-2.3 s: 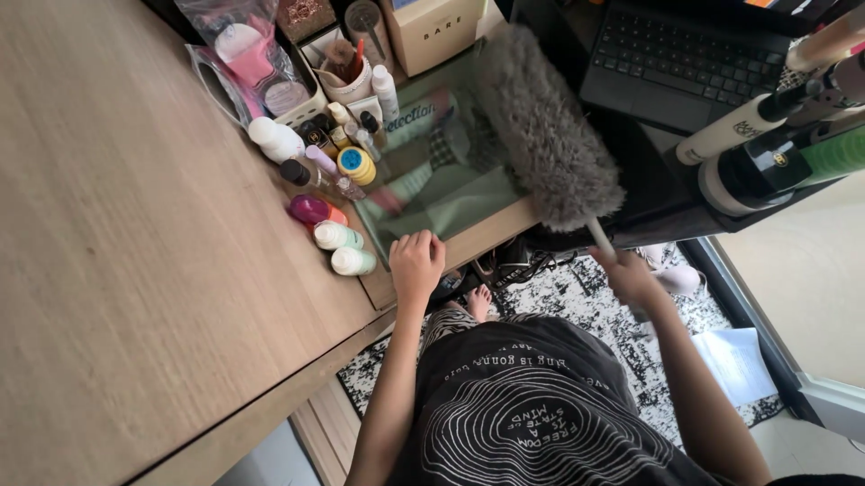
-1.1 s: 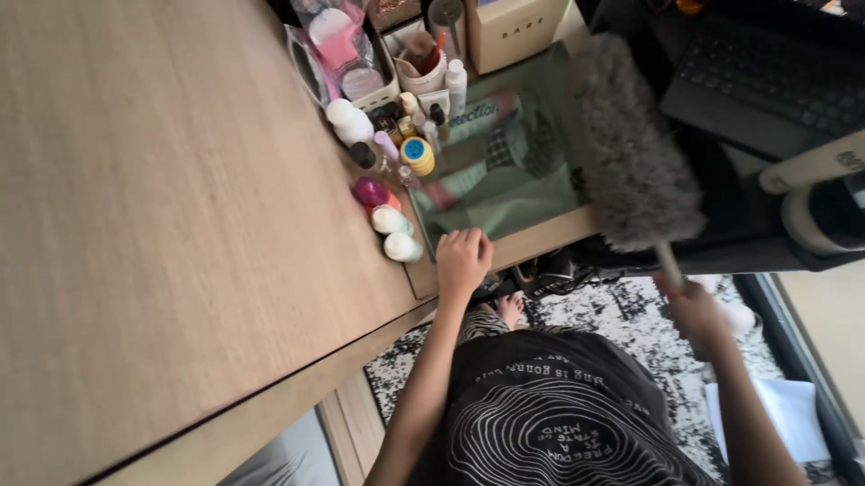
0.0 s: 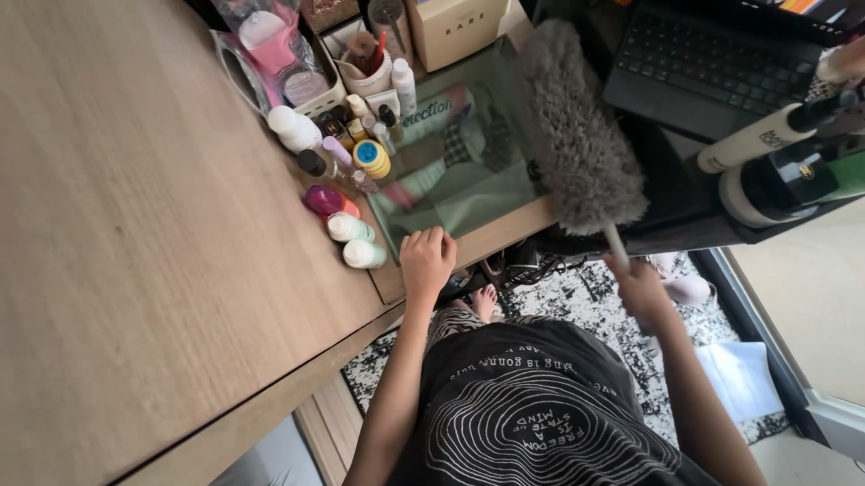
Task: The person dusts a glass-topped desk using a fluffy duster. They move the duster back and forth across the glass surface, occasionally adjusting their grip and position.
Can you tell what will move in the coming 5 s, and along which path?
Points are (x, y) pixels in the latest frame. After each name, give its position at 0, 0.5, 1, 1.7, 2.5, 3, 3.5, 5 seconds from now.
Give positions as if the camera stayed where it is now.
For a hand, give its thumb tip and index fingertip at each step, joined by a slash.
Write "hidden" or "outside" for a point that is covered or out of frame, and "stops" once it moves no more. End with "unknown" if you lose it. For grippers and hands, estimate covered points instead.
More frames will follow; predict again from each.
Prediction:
gray fluffy duster: (582, 142) (594, 144) (548, 170) (547, 167) (568, 159) (522, 187) (529, 194) (507, 203)
right hand: (605, 258)/(612, 282) (627, 261)/(638, 274) (607, 267)/(619, 269) (580, 276)/(589, 297) (612, 263)/(624, 287) (590, 273)/(603, 292) (600, 282)/(613, 307) (577, 294)/(595, 312)

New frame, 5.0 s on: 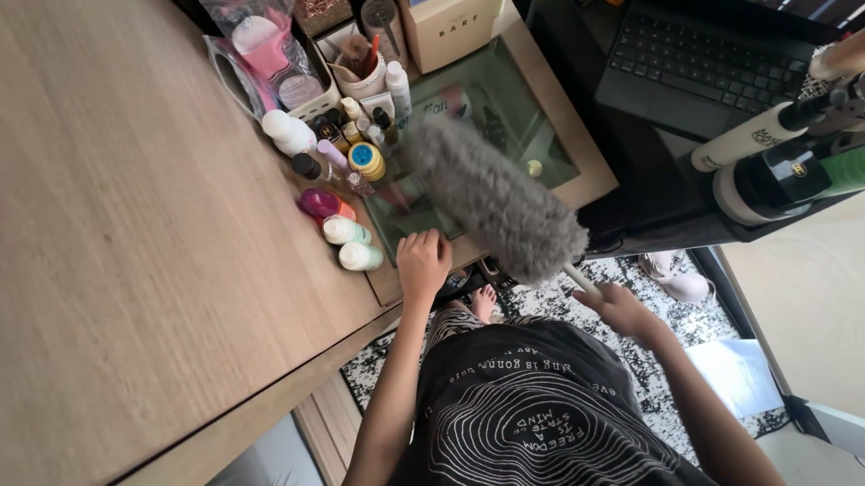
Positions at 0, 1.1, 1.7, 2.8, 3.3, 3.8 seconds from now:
gray fluffy duster: (503, 204) (508, 191) (511, 199) (541, 177) (530, 192) (509, 211)
right hand: (574, 293)/(591, 312) (580, 284)/(594, 298) (591, 287)/(596, 297) (621, 279)/(618, 283) (611, 279)/(620, 288) (594, 294)/(612, 314)

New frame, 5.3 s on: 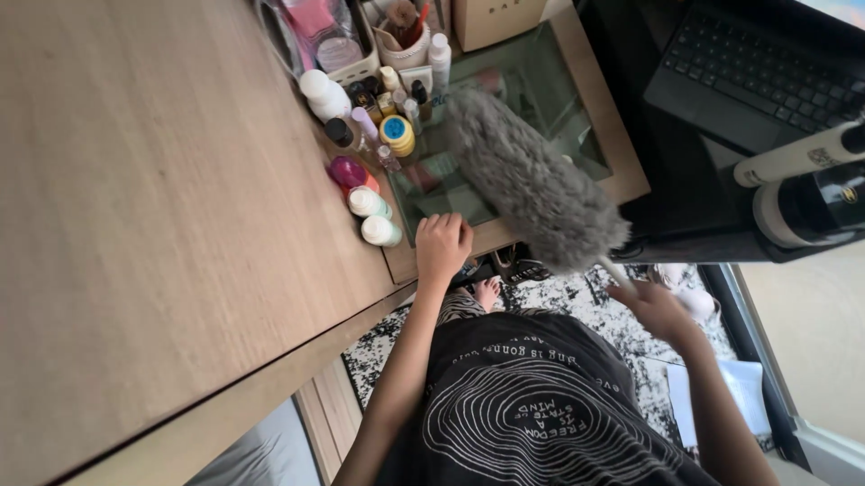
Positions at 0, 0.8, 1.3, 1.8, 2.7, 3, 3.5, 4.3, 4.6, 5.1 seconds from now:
gray fluffy duster: (541, 186) (604, 140) (593, 159) (609, 159) (531, 205) (570, 160) (587, 146) (540, 178) (574, 148) (608, 134)
right hand: (608, 291)/(619, 303) (631, 260)/(639, 287) (631, 278)/(639, 290) (627, 279)/(640, 301) (606, 296)/(616, 311) (593, 280)/(602, 306) (606, 270)/(613, 290) (611, 275)/(617, 296) (605, 260)/(605, 292) (614, 254)/(610, 290)

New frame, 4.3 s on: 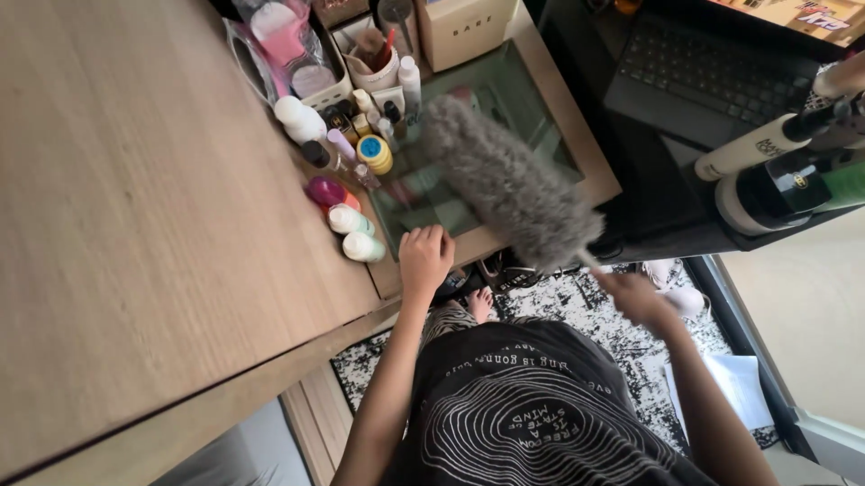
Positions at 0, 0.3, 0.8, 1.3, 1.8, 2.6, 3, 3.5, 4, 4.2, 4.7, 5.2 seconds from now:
gray fluffy duster: (516, 186) (546, 155) (576, 139) (585, 139) (557, 162) (595, 194) (596, 188) (572, 164) (548, 171) (536, 188) (530, 178) (536, 174)
left hand: (441, 236)/(440, 245) (443, 236)/(441, 244) (443, 235)/(441, 246) (442, 234)/(440, 246) (529, 192)/(526, 190) (645, 148)/(683, 108) (494, 181)/(489, 191) (462, 222)/(457, 237) (462, 222)/(457, 238) (480, 213)/(471, 223) (673, 146)/(680, 110) (473, 205)/(471, 208)
right hand: (593, 275)/(602, 295) (586, 260)/(589, 292) (594, 254)/(594, 289) (612, 251)/(617, 283) (593, 269)/(596, 305) (627, 297)/(622, 328) (620, 304)/(609, 331) (598, 274)/(592, 299) (582, 281)/(580, 308) (600, 282)/(598, 307) (582, 286)/(587, 319) (598, 264)/(599, 296)

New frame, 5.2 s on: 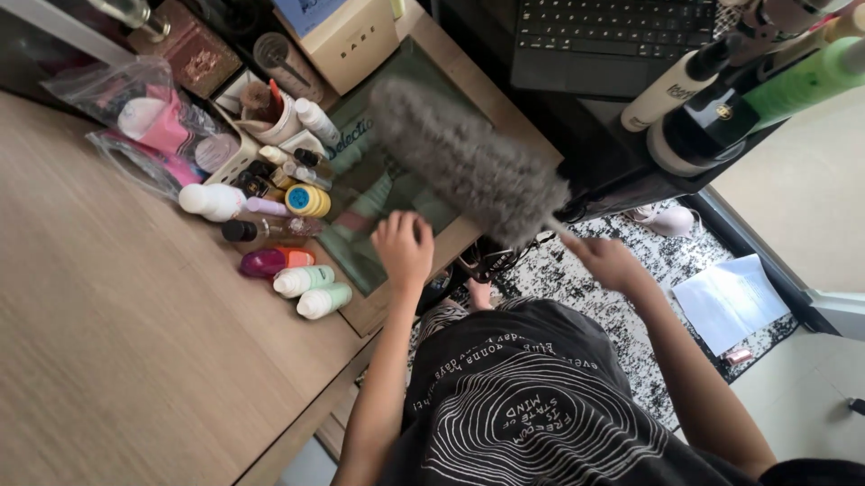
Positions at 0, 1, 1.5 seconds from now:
gray fluffy duster: (476, 166) (498, 141) (498, 152)
left hand: (420, 221)/(420, 224) (408, 245)/(407, 252) (409, 242)/(408, 249)
right hand: (560, 239)/(573, 267) (571, 229)/(587, 257) (585, 228)/(597, 254)

